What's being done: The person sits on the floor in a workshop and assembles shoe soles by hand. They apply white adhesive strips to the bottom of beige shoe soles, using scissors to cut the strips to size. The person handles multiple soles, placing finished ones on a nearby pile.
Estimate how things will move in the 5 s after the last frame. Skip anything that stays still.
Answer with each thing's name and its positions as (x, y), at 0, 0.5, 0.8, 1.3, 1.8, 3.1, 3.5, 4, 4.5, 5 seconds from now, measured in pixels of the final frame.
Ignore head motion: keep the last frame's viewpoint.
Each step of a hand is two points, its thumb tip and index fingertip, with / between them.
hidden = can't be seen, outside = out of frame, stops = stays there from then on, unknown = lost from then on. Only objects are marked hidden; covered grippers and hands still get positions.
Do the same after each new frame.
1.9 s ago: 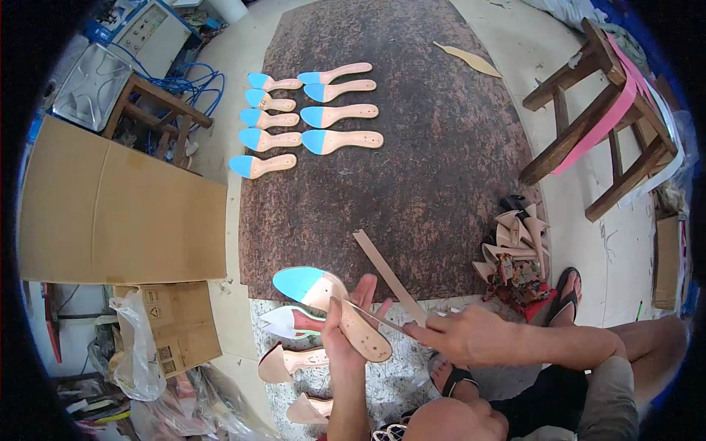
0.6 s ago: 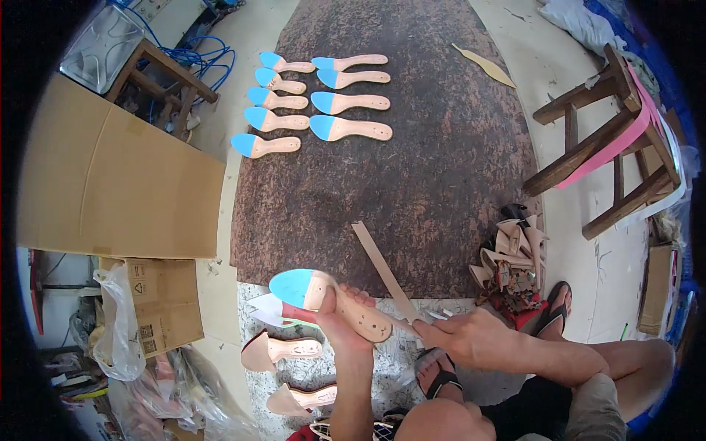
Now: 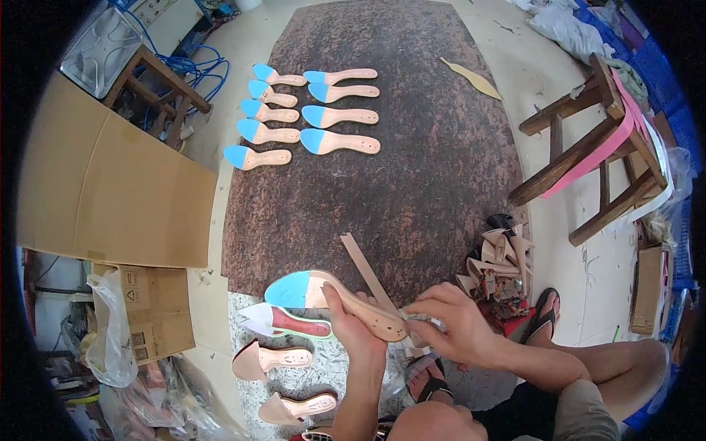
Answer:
beige shoe sole with blue toe: (336, 300) (384, 297) (385, 297) (342, 297) (390, 336) (389, 333) (400, 335) (392, 335) (383, 350) (369, 343)
beige adhesive strip with white back: (406, 319) (408, 299) (393, 276) (380, 306) (402, 340) (432, 345) (439, 349) (438, 323) (409, 308) (380, 305)
left hand: (322, 288)/(347, 297) (375, 282)/(395, 282) (382, 286)/(394, 282) (333, 290)/(356, 284) (381, 333)/(379, 323) (384, 323)/(373, 314) (389, 324)/(385, 314) (382, 338)/(379, 327) (392, 347)/(394, 345) (364, 318)/(380, 332)
right hand: (416, 330)/(415, 312) (408, 302)/(415, 302) (395, 271)/(398, 265) (399, 316)/(398, 303) (417, 344)/(413, 322) (427, 328)/(422, 318) (422, 323)/(429, 316) (446, 322)/(462, 313) (425, 288)/(420, 293) (403, 309)/(400, 306)

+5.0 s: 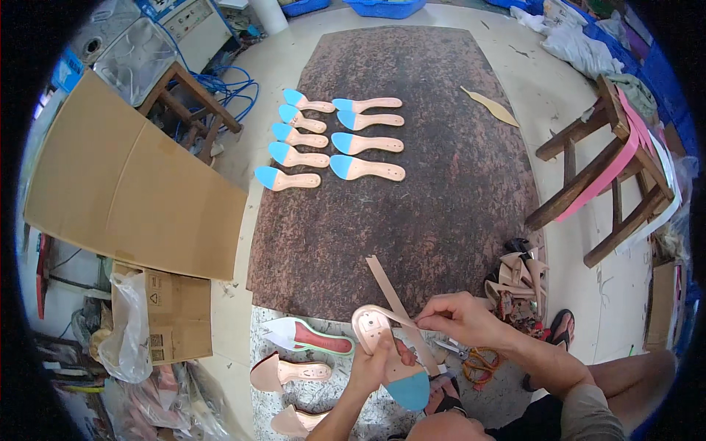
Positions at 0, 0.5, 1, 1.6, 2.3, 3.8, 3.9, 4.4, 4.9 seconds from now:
beige shoe sole with blue toe: (389, 357) (395, 348) (398, 345) (393, 348) (382, 336) (385, 331) (373, 326) (379, 308) (382, 308)
beige adhesive strip with white back: (402, 321) (407, 331) (403, 326) (405, 338) (426, 337) (435, 329) (419, 322) (422, 290) (414, 284)
orange-handled scissors: (468, 358) (468, 358) (468, 358) (468, 358) (468, 358) (468, 358) (468, 358) (472, 341) (466, 319)
left hand: (386, 333)/(400, 348) (380, 321)/(397, 327) (378, 318)/(396, 312) (385, 325)/(394, 323) (387, 326)/(397, 329) (388, 325)/(389, 319) (378, 321)/(379, 315) (382, 298)/(387, 294) (386, 300)/(394, 292)
right hand: (423, 325)/(420, 323) (414, 336)/(417, 338) (410, 337)/(410, 333) (414, 350)/(414, 343) (444, 342)/(440, 336) (461, 322)/(459, 324) (466, 349)/(472, 343) (476, 381)/(477, 350) (452, 374)/(455, 337)

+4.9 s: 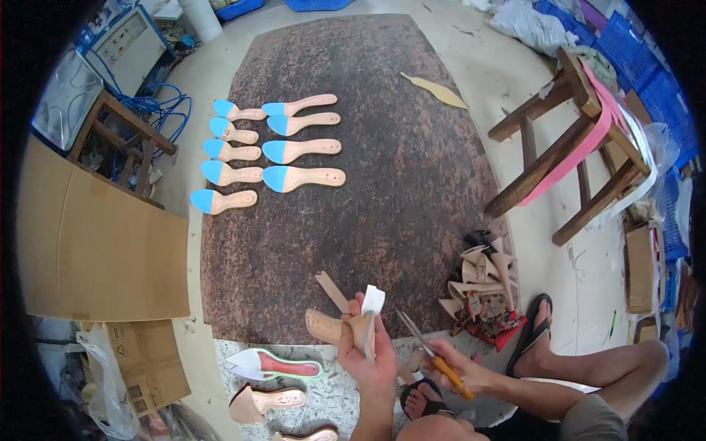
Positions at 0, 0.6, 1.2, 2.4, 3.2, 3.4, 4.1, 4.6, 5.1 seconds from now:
beige shoe sole with blue toe: (342, 332) (353, 338) (351, 335) (353, 344) (388, 335) (400, 331) (415, 340) (418, 345) (420, 347)
beige adhesive strip with white back: (372, 302) (395, 314) (409, 328) hidden hidden hidden hidden hidden hidden
orange-handled scissors: (430, 353) (413, 355) (432, 364) (424, 293) stops
left hand: (344, 323)/(351, 314) (355, 331)/(361, 323) (354, 329)/(363, 322) (366, 337)/(345, 325) (376, 322)/(392, 324) (387, 325)/(400, 323) (426, 338)/(424, 336) stops
right hand: (430, 386)/(427, 346) (413, 382)/(416, 340) (433, 385)/(428, 348) (405, 340)/(400, 335) (401, 324)/(404, 320) (396, 299)/(401, 297) (393, 293)/(390, 291) (391, 321)/(396, 295) (401, 316)/(398, 302)

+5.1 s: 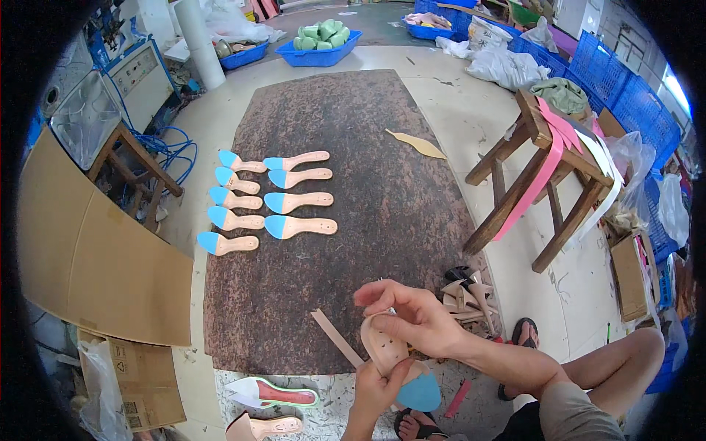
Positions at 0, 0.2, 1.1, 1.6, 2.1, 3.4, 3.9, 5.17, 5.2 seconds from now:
beige shoe sole with blue toe: (398, 361) (400, 361) (377, 345) (384, 360) (379, 345) (364, 337) (347, 345) (366, 337) (360, 334)
left hand: (405, 362)/(403, 357) (406, 362)/(400, 358) (387, 360)/(368, 334) (398, 373)/(388, 351) (387, 366)/(374, 341) (341, 340)/(371, 349) (315, 348)/(341, 339) (315, 360)/(308, 340) (302, 361)/(304, 342)
right hand: (377, 328)/(373, 316) (369, 344)/(372, 316) (401, 306)/(387, 330) (396, 345)/(416, 355) (405, 320)/(393, 343) (373, 350)/(366, 320) (371, 364)/(386, 358) (401, 334)/(390, 320) (401, 332)/(391, 317)

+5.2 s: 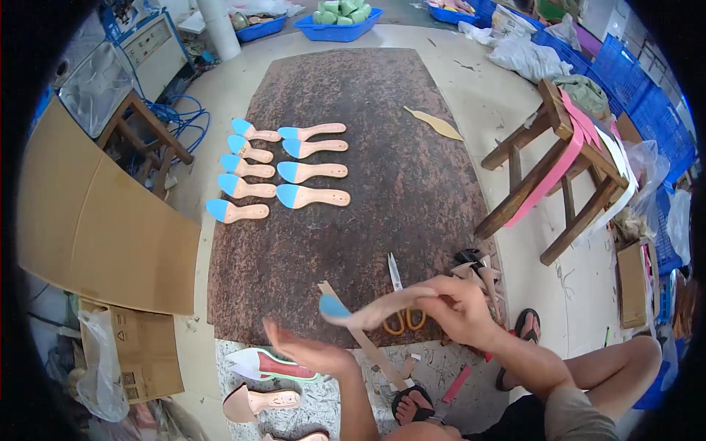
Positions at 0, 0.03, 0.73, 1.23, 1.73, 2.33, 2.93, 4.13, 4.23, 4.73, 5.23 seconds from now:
beige shoe sole with blue toe: (381, 309) (374, 305) (357, 314) (292, 317) (289, 317) (287, 324) stops
beige shoe sole with blue toe: (237, 212) (237, 212) (237, 212) (237, 212) (237, 212) (237, 212) (235, 213) (338, 297) stops
beige adhesive strip with white back: (365, 344) (365, 344) (365, 344) (357, 330) (361, 336) (371, 346) (463, 347) (522, 347) (523, 344) (496, 362) (433, 440)
left hand: (322, 332)/(316, 311) (308, 333)/(311, 313) (354, 318)/(373, 313) (281, 307)/(293, 302) (287, 317)/(283, 311) (243, 245)/(236, 248) (243, 218)/(239, 216) (451, 329)/(434, 307) (457, 328)/(440, 306) (453, 377)/(434, 359) outside
right hand: (412, 310)/(403, 295) (412, 308)/(404, 291) (373, 328)/(373, 324) (389, 372)/(399, 365) (398, 378)/(406, 373) (442, 356)/(443, 349) (498, 327)/(502, 325) (486, 310)/(479, 313) (485, 312)/(475, 311) (484, 360)/(467, 364) (521, 385)/(519, 388)

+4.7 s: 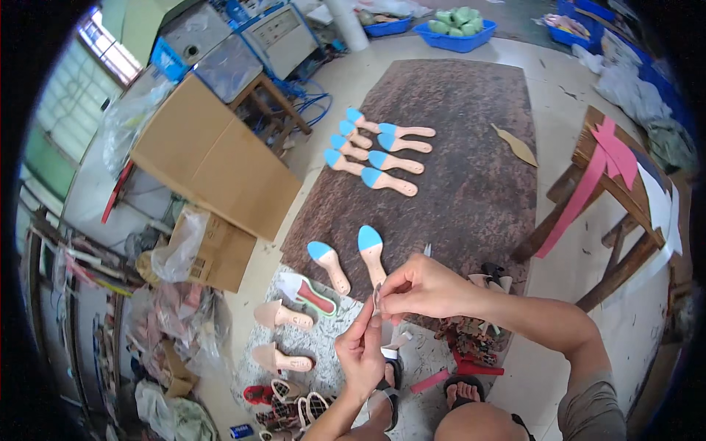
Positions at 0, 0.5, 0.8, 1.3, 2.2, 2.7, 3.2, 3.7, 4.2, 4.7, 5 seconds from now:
beige shoe sole with blue toe: (373, 259) (373, 259) (373, 259) (373, 259) (373, 259) (371, 261) (327, 302) (353, 350) (359, 354) stops
beige adhesive strip with white back: (378, 303) (348, 368) (351, 325) (393, 310) (397, 312) (482, 336) (408, 361) (385, 349) (389, 356) (383, 347) (388, 371)
left hand: (374, 320)/(367, 297) (301, 348)/(309, 346) (332, 327)/(339, 325) (349, 311)/(359, 304) (369, 322)/(367, 306) (369, 271)/(363, 273) (328, 300)/(331, 293) (353, 342)/(373, 344) (363, 351)/(383, 346) (368, 351)/(381, 341) (372, 352)/(376, 341)
right hand: (385, 308)/(379, 309) (410, 360)/(409, 363) (435, 358)/(435, 344) (428, 315)/(426, 311) (404, 301)/(404, 298) (625, 324)/(620, 270) (398, 327)/(393, 324) (371, 334)/(369, 336) (370, 338)/(369, 343) (373, 341)/(374, 336) (372, 345)/(375, 337)

